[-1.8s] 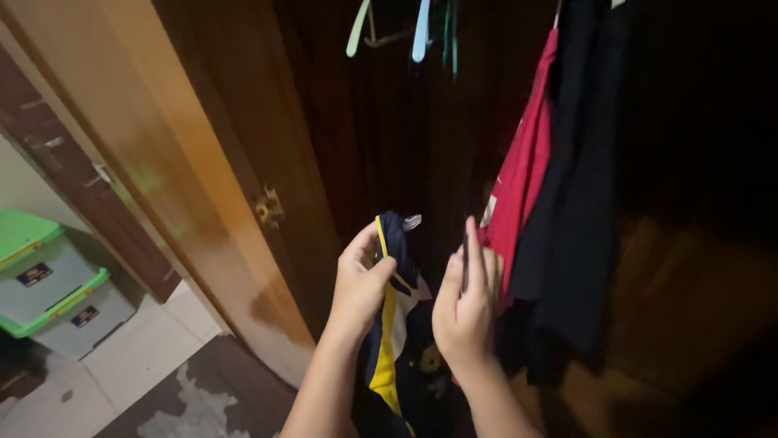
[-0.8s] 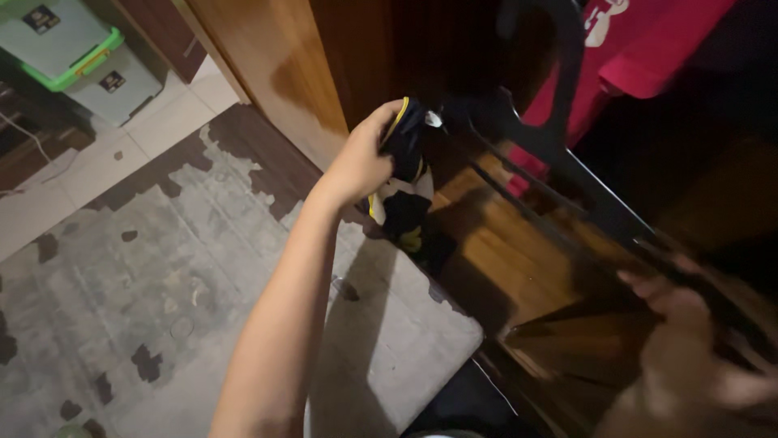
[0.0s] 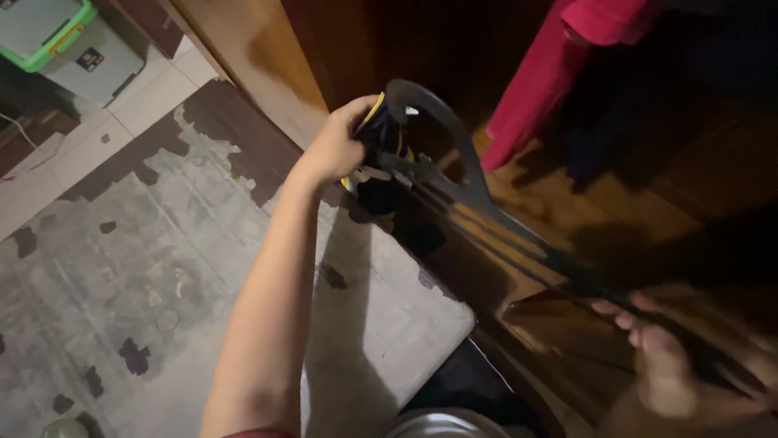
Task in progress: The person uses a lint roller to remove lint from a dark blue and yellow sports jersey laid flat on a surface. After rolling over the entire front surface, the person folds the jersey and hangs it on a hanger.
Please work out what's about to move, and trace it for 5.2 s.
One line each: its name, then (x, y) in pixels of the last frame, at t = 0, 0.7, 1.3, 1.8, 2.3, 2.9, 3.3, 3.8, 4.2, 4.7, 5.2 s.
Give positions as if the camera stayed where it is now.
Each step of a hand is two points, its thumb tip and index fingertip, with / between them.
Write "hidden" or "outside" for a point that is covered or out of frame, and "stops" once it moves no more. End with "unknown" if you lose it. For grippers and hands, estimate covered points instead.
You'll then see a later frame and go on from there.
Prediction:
dark blue and yellow sports jersey: (387, 176) (410, 200) (404, 227) (395, 212) (411, 208) (415, 204) (430, 204) (426, 207) (425, 204) (413, 198) (378, 197)
black plastic hanger: (486, 213) (452, 209) (430, 201) (424, 177) (395, 168) (369, 164) (359, 159) (357, 165) (354, 165) (347, 170) (340, 176)
left hand: (370, 149)/(391, 103) (378, 191)/(426, 148) (371, 199)/(412, 163) (375, 182)/(396, 165) (332, 180)/(367, 156) (308, 176)/(329, 155) (301, 176)/(321, 156) (300, 182)/(328, 157) (301, 179)/(333, 154) (297, 181)/(333, 156) (304, 178)/(332, 163)
right hand: (673, 331)/(648, 302) (570, 263)/(573, 246) (544, 241)/(537, 241) (514, 204)/(494, 212) (474, 191)/(474, 179) (514, 160)/(505, 137) (536, 147)/(525, 117) (513, 159)/(511, 128) (524, 144)/(519, 125) (531, 152)/(528, 112) (469, 186)/(479, 152)

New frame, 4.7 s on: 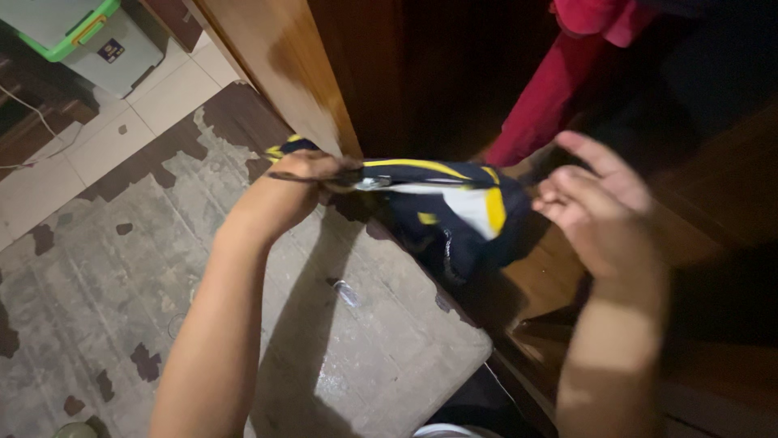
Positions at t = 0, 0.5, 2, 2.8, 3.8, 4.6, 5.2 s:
dark blue and yellow sports jersey: (438, 213) (401, 209) (423, 214) (439, 209) (434, 222) (454, 251) (459, 259)
black plastic hanger: (371, 180) (363, 185) (398, 165) (397, 173) (416, 175) (451, 170) (452, 184)
left hand: (320, 188)/(358, 165) (327, 185)/(356, 171) (335, 181)/(376, 157) (349, 182)/(376, 169) (358, 187)/(399, 164) (374, 162)/(394, 132) (390, 179)/(394, 156)
right hand: (563, 175)/(561, 134) (489, 201)/(502, 168) (496, 188)/(559, 164) (559, 174)/(576, 166) (468, 200)/(483, 162) (545, 232)/(551, 220) (548, 231)/(554, 219)

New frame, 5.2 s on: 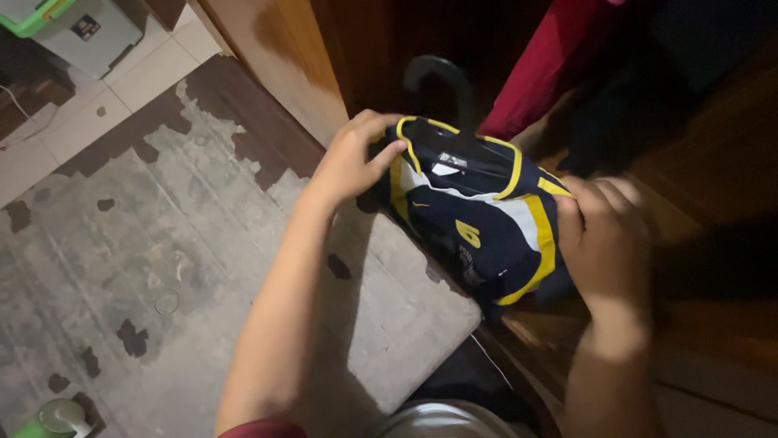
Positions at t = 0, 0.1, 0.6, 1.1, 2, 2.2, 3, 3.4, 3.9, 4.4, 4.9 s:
dark blue and yellow sports jersey: (468, 225) (467, 228) (460, 237) (477, 130) outside outside outside outside outside outside outside
black plastic hanger: (462, 148) (460, 151) (479, 168) (493, 68) outside outside outside outside outside outside outside
left hand: (397, 145)/(401, 120) (400, 143)/(404, 124) (421, 132)/(423, 101) (496, 191)/(490, 148) outside outside outside outside outside outside outside
right hand: (561, 195)/(566, 183) (555, 194)/(562, 184) (532, 262)/(541, 228) (506, 186)/(519, 131) (541, 38)/outside outside outside outside outside outside outside

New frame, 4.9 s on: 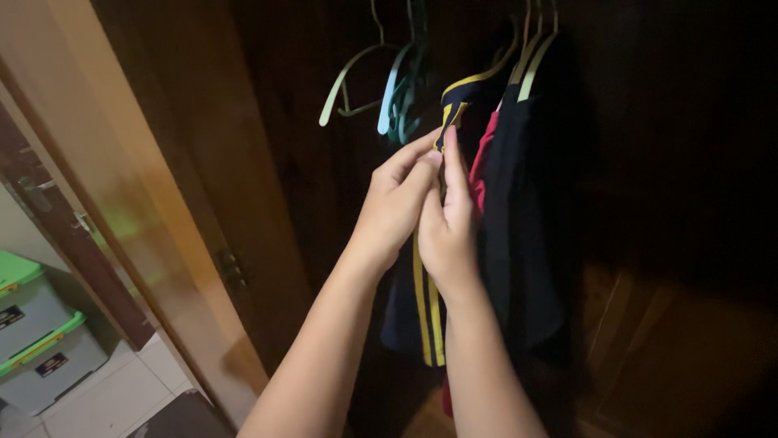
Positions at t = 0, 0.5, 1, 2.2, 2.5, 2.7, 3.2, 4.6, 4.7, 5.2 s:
dark blue and yellow sports jersey: (419, 249) (424, 246) (443, 246) hidden hidden hidden hidden hidden hidden hidden
left hand: (435, 156)/(450, 133) (450, 125)/(467, 114) (425, 275)/(437, 248) outside outside outside outside unknown
right hand: (430, 172)/(449, 130) (444, 146)/(467, 105) (425, 289)/(447, 249) outside outside outside outside unknown

